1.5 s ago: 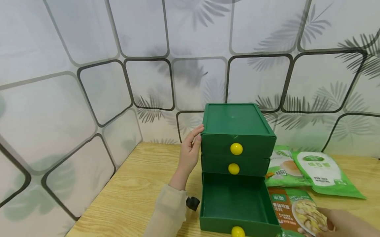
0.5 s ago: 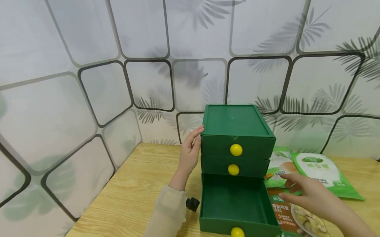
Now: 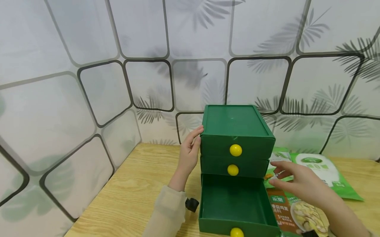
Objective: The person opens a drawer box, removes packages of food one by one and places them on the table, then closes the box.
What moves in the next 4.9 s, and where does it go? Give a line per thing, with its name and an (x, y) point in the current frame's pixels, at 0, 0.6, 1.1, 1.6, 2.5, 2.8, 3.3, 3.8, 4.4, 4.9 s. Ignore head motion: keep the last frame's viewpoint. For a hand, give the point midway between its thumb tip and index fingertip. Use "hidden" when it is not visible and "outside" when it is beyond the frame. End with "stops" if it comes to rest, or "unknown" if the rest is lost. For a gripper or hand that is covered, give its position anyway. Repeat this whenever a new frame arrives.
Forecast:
right hand: (268, 172) (263, 171) (253, 183) (243, 203) (230, 234) outside outside outside outside outside

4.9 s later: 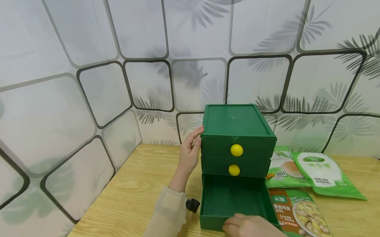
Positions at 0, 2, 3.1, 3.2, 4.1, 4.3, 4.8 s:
green drawer with yellow knob: (236, 207) (235, 193) (234, 188) (234, 187) (233, 185) stops
right hand: outside (224, 211) (222, 203) (222, 203) (223, 200) stops

